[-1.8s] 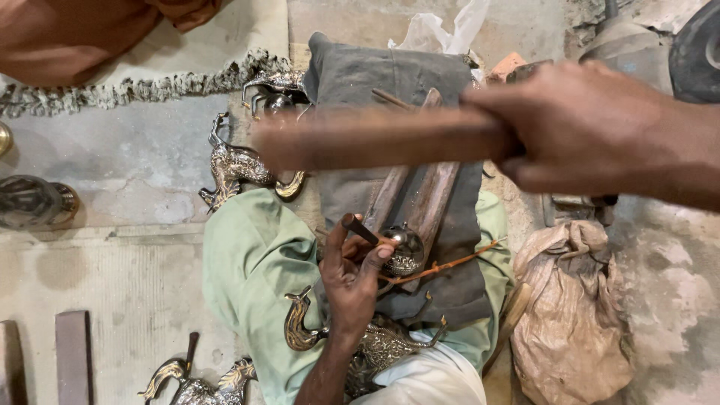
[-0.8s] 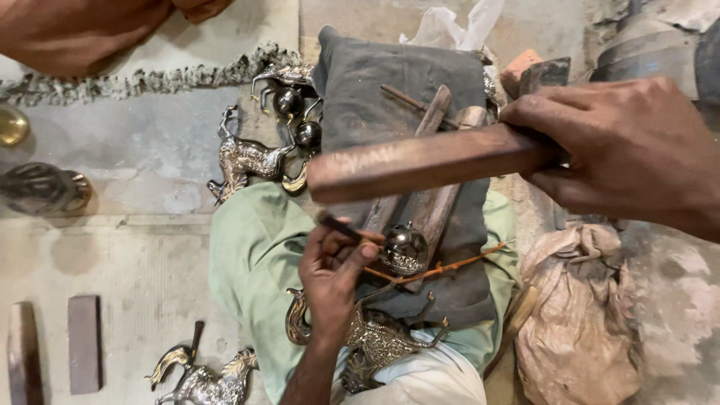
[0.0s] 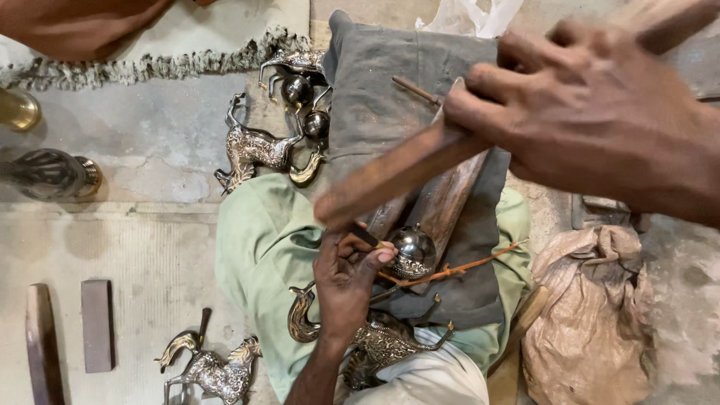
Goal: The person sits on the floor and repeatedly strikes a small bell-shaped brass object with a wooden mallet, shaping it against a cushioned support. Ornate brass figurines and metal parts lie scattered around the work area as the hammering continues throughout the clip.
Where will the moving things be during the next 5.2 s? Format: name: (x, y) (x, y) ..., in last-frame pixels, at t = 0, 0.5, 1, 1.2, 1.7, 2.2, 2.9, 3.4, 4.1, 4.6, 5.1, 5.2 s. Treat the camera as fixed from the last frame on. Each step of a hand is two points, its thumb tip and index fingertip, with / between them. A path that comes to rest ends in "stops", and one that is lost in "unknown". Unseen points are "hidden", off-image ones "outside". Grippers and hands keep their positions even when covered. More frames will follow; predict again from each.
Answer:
long wooden mallet stick: (495, 120) (496, 117) (497, 117) (504, 118) (495, 124) (467, 127) (480, 140) (408, 97) (475, 112) (491, 108) (482, 113) (461, 86)
small steel chisel: (369, 239) (374, 227) (367, 220) (367, 221) (369, 221) (370, 223) (364, 221) (358, 224) (369, 211) stops
left hand: (383, 251)/(363, 225) (387, 241)/(369, 209) (387, 240)/(368, 212) (388, 239)/(371, 211) (387, 238)/(369, 209) (388, 244)/(371, 216) (379, 240)/(364, 210) (382, 244)/(360, 217) (386, 237)/(372, 199) stops
right hand: (499, 133)/(476, 89) (508, 130)/(476, 91) (519, 128)/(499, 99) (518, 134)/(500, 102) (522, 136)/(500, 101) (523, 141)/(506, 102) (515, 150)/(484, 108) (484, 104)/(455, 81) (514, 116)/(476, 83) (523, 120)/(490, 93) (528, 125)/(496, 96) (531, 132)/(497, 98)

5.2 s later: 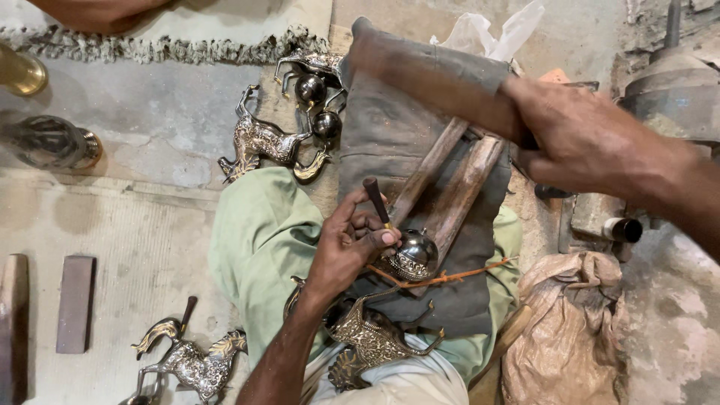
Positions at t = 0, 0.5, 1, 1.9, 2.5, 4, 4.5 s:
long wooden mallet stick: (478, 99) (493, 128) (518, 139) (505, 129) (517, 97) (524, 259) (562, 248)
small steel chisel: (380, 207) (381, 206) (381, 210) (391, 204) (391, 206) (482, 251) (477, 252)
left hand: (393, 236)/(383, 197) (395, 238)/(384, 197) (393, 239)/(384, 202) (397, 234)/(397, 195) (395, 233)/(396, 194) (444, 260)/(492, 241) (444, 261)/(490, 245)
right hand: (540, 148)/(511, 114) (545, 148)/(526, 116) (546, 153)/(529, 121) (543, 156)/(531, 121) (557, 177)/(549, 146) (528, 299)/(549, 266) (532, 289)/(553, 264)

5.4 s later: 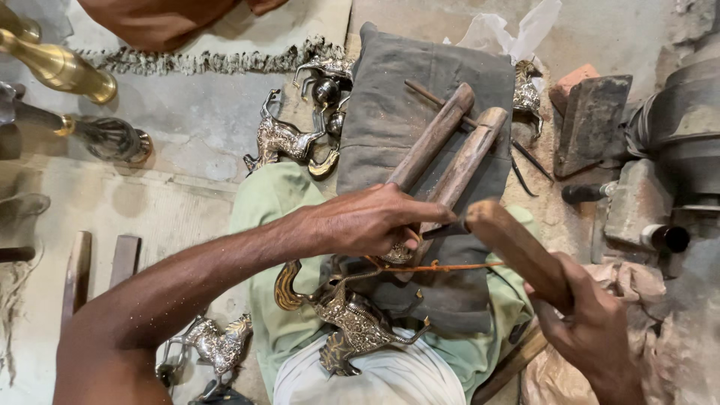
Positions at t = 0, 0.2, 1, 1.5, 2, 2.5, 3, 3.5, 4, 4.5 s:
long wooden mallet stick: (525, 256) (526, 259) (530, 256) (645, 259) (558, 254) (661, 209) (566, 211) (589, 182) (615, 131) (537, 171)
small steel chisel: (439, 231) (437, 231) (427, 230) (425, 227) (415, 225) (413, 219) (409, 215) (405, 208) (400, 204) (395, 200)
left hand: (418, 245)/(459, 218) (410, 245)/(457, 220) (402, 243)/(443, 219) (397, 244)/(439, 219) (395, 244)/(432, 216) (392, 237)/(425, 210) (390, 234)/(423, 205) (389, 231)/(421, 197) (386, 227)/(415, 194) (382, 221)/(408, 188)
right hand: (530, 292)/(556, 270) (531, 293)/(556, 266) (531, 284)/(560, 269) (550, 287)/(583, 263) (571, 284)/(606, 252) (600, 256)/(632, 231) (595, 224)/(610, 200) (601, 204)/(635, 169) (602, 196)/(613, 159) (598, 182)/(600, 138)

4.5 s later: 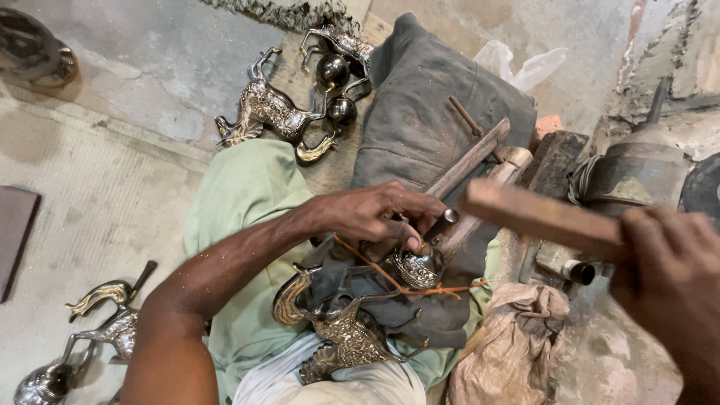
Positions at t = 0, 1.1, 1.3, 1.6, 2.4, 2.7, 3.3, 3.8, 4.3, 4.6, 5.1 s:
long wooden mallet stick: (568, 225) (537, 216) (591, 229) (435, 312) outside (427, 384) (458, 240) (432, 262) (492, 311) (500, 314) (488, 320)
small steel chisel: (436, 227) (419, 221) (313, 166) (264, 246) (463, 324) outside outside outside outside (441, 334) (483, 347)
engraved brass horse figurine on a ball: (351, 325) (351, 325) (351, 325) (349, 322) outside (414, 389) outside (358, 398) outside stops
two-pronged wooden clamp with orange cord: (460, 196) (460, 196) (460, 196) (460, 196) (460, 196) (460, 196) (440, 220) (414, 239) stops
left hand: (420, 248)/(451, 217) (405, 238)/(421, 222) (332, 198)/(325, 163) (268, 264)/(281, 262) (459, 360)/(452, 338) outside outside outside outside (441, 363)/(450, 326) (450, 353)/(493, 337)
right hand: (623, 249)/(643, 215) (601, 255)/(607, 212) (583, 289)/(620, 252) (427, 380)/(433, 323) outside outside/(387, 379) (442, 278)/(444, 233) (424, 301)/(420, 253) (473, 351)/(484, 307) (488, 355)/(511, 312) (469, 351)/(496, 329)

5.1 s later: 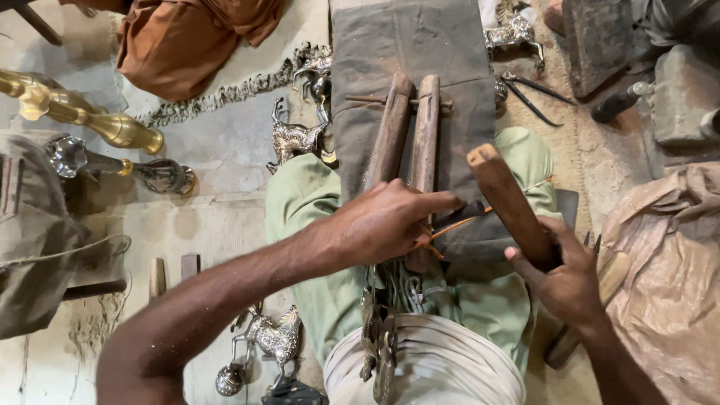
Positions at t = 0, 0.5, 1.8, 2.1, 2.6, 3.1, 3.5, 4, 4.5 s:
long wooden mallet stick: (518, 211) (575, 199) (524, 184) (532, 140) (516, 178) (510, 189) (498, 196) (493, 173) (526, 152)
small steel chisel: (454, 216) (454, 216) (383, 216) (387, 215) (374, 199) (427, 212) (424, 214) (400, 207) (386, 224)
left hand: (421, 234)/(459, 203) (419, 233)/(454, 205) (385, 232)/(385, 199) (386, 232)/(382, 197) (389, 223)/(377, 190) (407, 238)/(443, 197) (403, 241)/(438, 199) (382, 244)/(412, 192) (370, 248)/(380, 208)
right hand: (510, 252)/(533, 218) (543, 245)/(559, 224) (596, 187)/(576, 151) (566, 163)/(568, 124) (570, 184)/(562, 151) (517, 224)/(538, 198) (523, 220)/(536, 188) (551, 197)/(540, 156) (548, 175)/(566, 144)

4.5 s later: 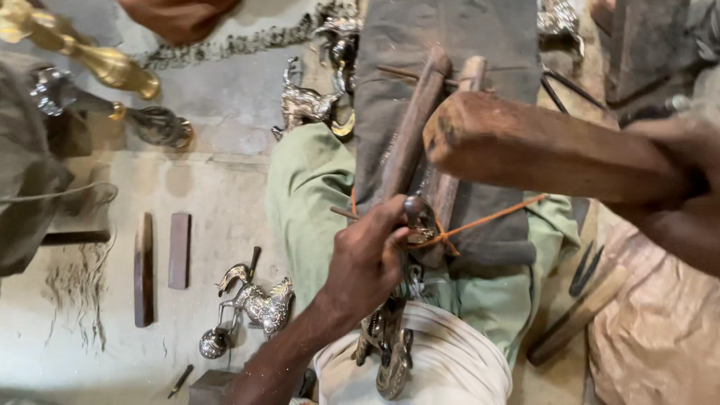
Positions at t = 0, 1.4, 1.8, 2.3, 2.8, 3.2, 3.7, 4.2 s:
long wooden mallet stick: (574, 155) (560, 145) (565, 170) (610, 215) (619, 128) (557, 161) (567, 86) (554, 134)
small steel chisel: (413, 214) (407, 197) (434, 194) (463, 219) (429, 201) (399, 201) (387, 191) (412, 188)
left hand: (389, 236)/(411, 197) (403, 222)/(401, 181) (411, 216)/(440, 177) (433, 252)/(472, 207) (387, 227)/(434, 185) (393, 224)/(399, 187) (397, 217)/(387, 174) (404, 209)/(418, 163)
right hand: (593, 184)/(623, 153) (646, 141)/(619, 105) (612, 193)/(631, 150) (593, 205)/(611, 200) (608, 174)/(631, 145) (630, 163)/(627, 114) (605, 133)/(604, 85) (618, 152)/(607, 102)

